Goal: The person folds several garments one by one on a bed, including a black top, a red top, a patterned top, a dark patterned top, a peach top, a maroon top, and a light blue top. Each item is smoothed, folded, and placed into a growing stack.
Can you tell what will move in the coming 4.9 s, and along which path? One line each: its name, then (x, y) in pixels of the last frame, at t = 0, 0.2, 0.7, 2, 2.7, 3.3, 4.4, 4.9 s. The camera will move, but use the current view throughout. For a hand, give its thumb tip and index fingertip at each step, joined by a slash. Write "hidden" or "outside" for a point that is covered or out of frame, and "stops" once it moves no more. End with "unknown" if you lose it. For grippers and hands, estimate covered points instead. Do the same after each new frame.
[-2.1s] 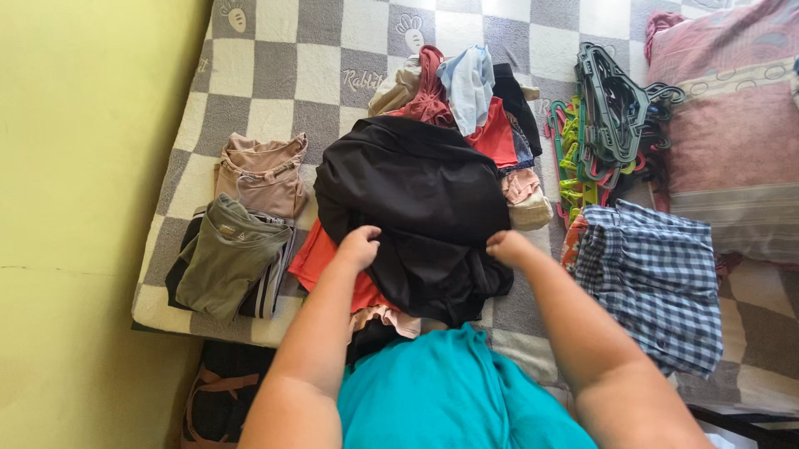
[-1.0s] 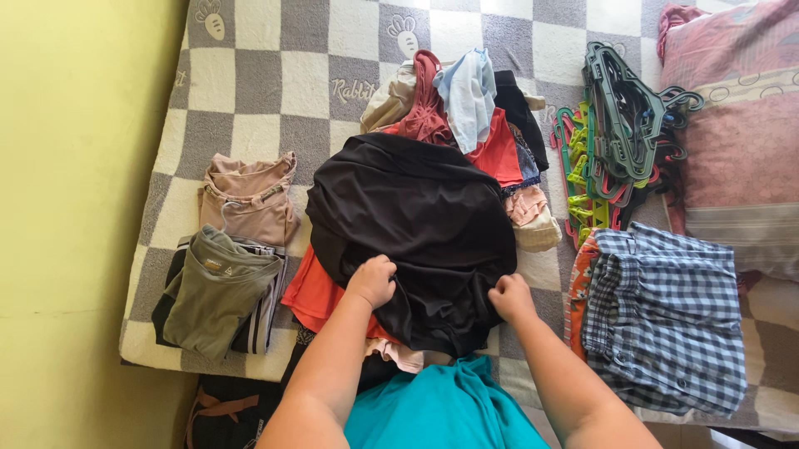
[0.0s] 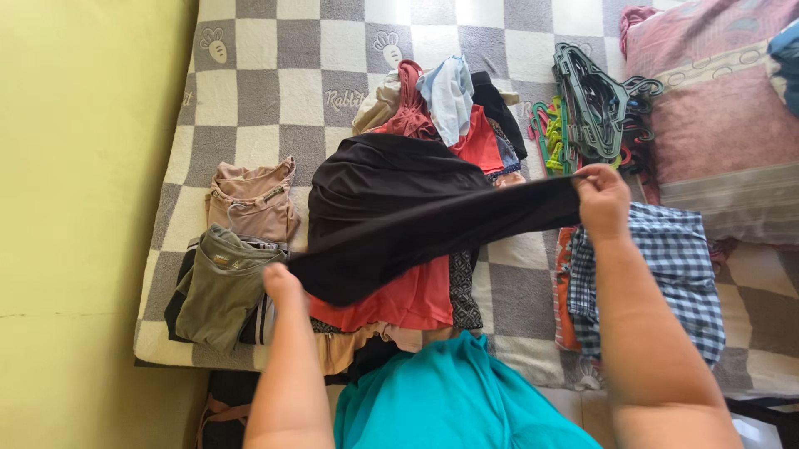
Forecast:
black T-shirt with New York print: (406, 222) (425, 196) (476, 164) (427, 237) (380, 176) (396, 224) (360, 248) (364, 242)
left hand: (274, 260)/(281, 265) (263, 209)/(259, 212) (185, 201)/(178, 198) (348, 237)/(327, 205) (332, 178)/(325, 149) (200, 194)/(190, 186) (230, 213)/(230, 196) (232, 218)/(218, 209)
right hand: (571, 177)/(574, 173) (638, 149)/(643, 146) outside (498, 158)/(492, 136) (505, 200)/(503, 193) (613, 167)/(587, 167) (528, 230)/(524, 226) (563, 196)/(560, 186)

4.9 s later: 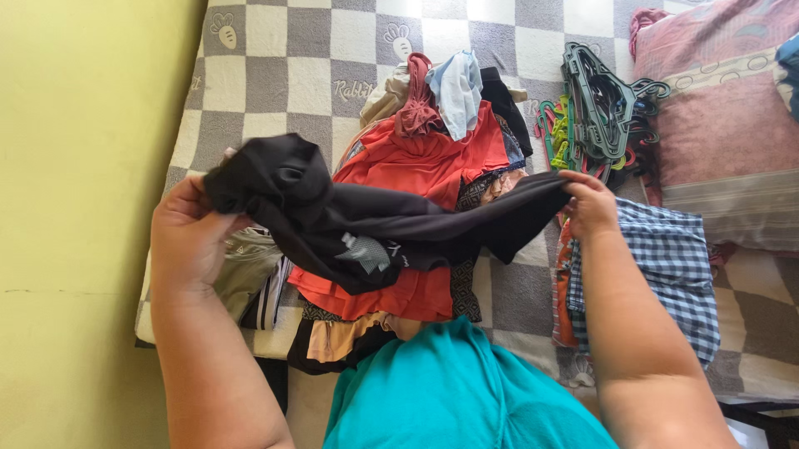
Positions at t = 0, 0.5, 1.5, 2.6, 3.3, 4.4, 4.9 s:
black T-shirt with New York print: (368, 224) (376, 229) (403, 250) (371, 72) (390, 219) (413, 242) (409, 239)
left hand: (238, 194)/(224, 185) (146, 200)/(142, 193) (285, 225)/(271, 220) (36, 50)/(7, 26) (224, 294)/(232, 291) (318, 182)/(299, 174) (302, 184)/(297, 197)
right hand: (568, 186)/(566, 176) (596, 183)/(596, 172) (546, 250)/(566, 244) (703, 37)/(706, 32) (545, 272)/(534, 267) (499, 175)/(500, 168) (517, 186)/(518, 179)

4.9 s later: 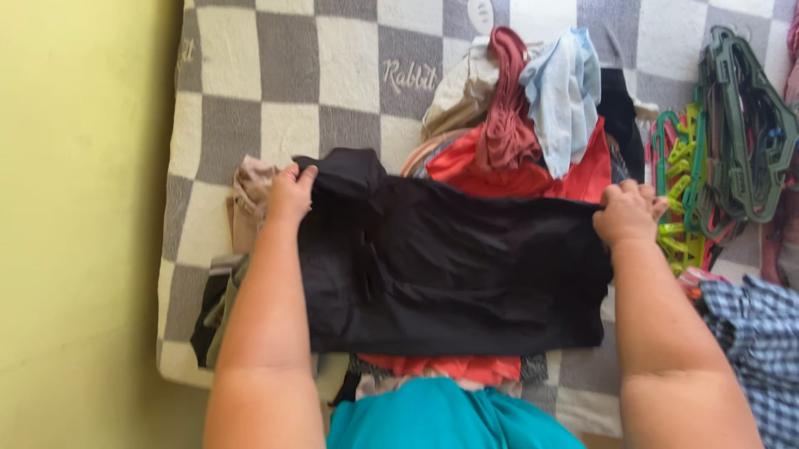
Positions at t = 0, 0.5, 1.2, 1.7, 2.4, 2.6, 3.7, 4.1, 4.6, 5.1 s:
black T-shirt with New York print: (449, 264) (435, 301) (423, 308) (373, 311) (310, 315) (303, 311) (285, 301) (282, 203) (270, 211) (270, 211)
left hand: (314, 168)/(306, 183) (280, 298)/(275, 295) (315, 325)/(298, 310) (360, 292)/(372, 289) (374, 312)/(372, 297) (269, 287)/(270, 277) (269, 298)/(266, 286) (267, 293)/(271, 293) (312, 304)/(306, 303) (400, 326)/(401, 317)
right hand: (603, 213)/(605, 201) (612, 297)/(611, 292) (581, 324)/(609, 311) (428, 342)/(432, 306) (379, 338)/(372, 314) (366, 288)/(364, 272) (331, 292)/(325, 287) (319, 193)/(314, 160) (344, 252)/(347, 248) (440, 296)/(443, 291)

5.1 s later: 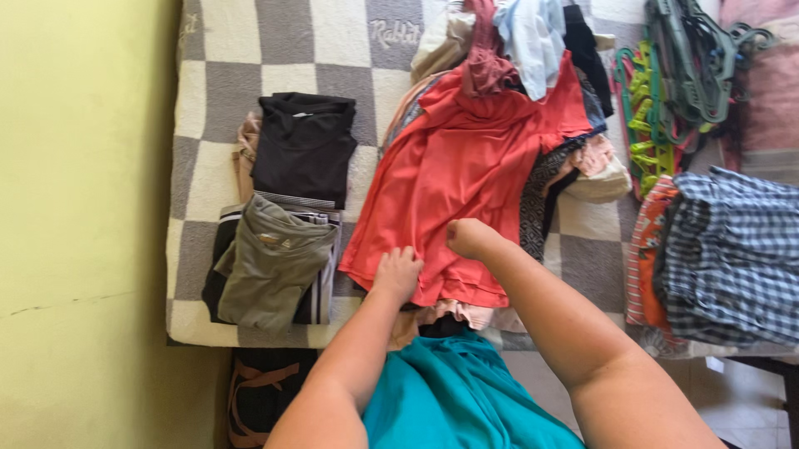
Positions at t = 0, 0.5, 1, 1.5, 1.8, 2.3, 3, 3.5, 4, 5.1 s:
coral red top with lace neckline: (456, 187) (514, 189) (516, 225) (522, 266) (497, 278) (541, 234) (530, 220) (543, 263) (585, 196) (459, 300)
left hand: (417, 271)/(417, 266) (537, 288)/(536, 266) (492, 244)/(489, 222) (507, 236)/(517, 232) (474, 245)/(476, 215) (515, 257)/(517, 230) (439, 176)/(469, 173) (635, 330)/(652, 274) (492, 235)/(471, 179) (478, 162)/(437, 193)
right hand: (449, 240)/(451, 238) (531, 201)/(521, 191) (555, 232)/(558, 200) (550, 308)/(529, 242) (563, 257)/(538, 239) (686, 255)/(626, 198) (628, 187)/(639, 171) (507, 202)/(489, 182) outside/(791, 9) (479, 243)/(459, 239)

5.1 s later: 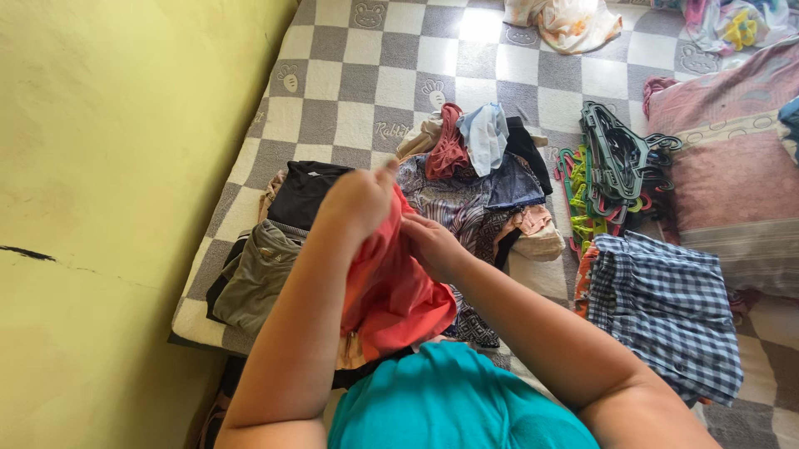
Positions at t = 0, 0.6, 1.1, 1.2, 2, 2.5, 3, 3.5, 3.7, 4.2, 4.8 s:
coral red top with lace neckline: (393, 281) (398, 257) (418, 248) (419, 235) (428, 185) (400, 181) (459, 131) (409, 233) (405, 262) (413, 271) (415, 261)
left hand: (390, 166)/(378, 196) (357, 164)/(388, 169) (376, 179)/(388, 186) (348, 173)/(364, 176) (373, 121)/(405, 87) (297, 112)/(348, 82) (259, 54)/(289, 59) (275, 234)/(278, 235) (258, 299)/(257, 304) (328, 259)/(322, 259) (315, 215)/(327, 217)
right hand: (398, 223)/(388, 223) (455, 217)/(443, 212) (473, 194)/(446, 177) (529, 181)/(489, 155) (465, 230)/(471, 206) (504, 202)/(499, 197) (652, 123)/(653, 117) (485, 304)/(476, 297) (469, 343)/(455, 336) (495, 246)/(498, 248) (494, 209)/(508, 206)

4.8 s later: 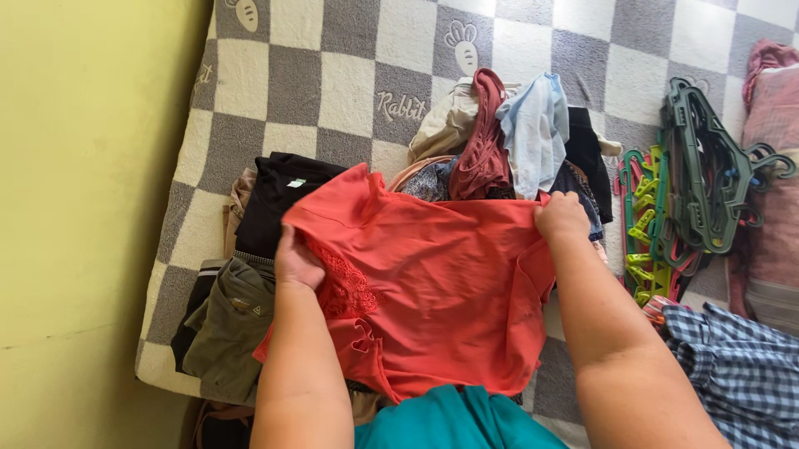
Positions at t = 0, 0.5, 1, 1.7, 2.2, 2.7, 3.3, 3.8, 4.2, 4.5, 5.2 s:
coral red top with lace neckline: (424, 287) (411, 292) (404, 313) (414, 333) (437, 393) (573, 390) (438, 345) (437, 360) (445, 299) (436, 204) (423, 249)
left hand: (287, 225)/(305, 218) (273, 259)/(258, 272) (200, 281)/(185, 270) (229, 317)/(229, 308) (142, 317)/(155, 310) (100, 293)/(132, 281) (213, 305)/(211, 296) (139, 329)/(142, 322) (44, 187)/(55, 187) outside (252, 321)/(261, 325)
right hand: (536, 207)/(556, 202) (553, 229)/(555, 215) (647, 279)/(644, 239) (580, 326)/(582, 314) (797, 381)/(747, 349) outside (673, 314)/(648, 309) (735, 293)/(715, 291) outside outside (556, 320)/(553, 308)

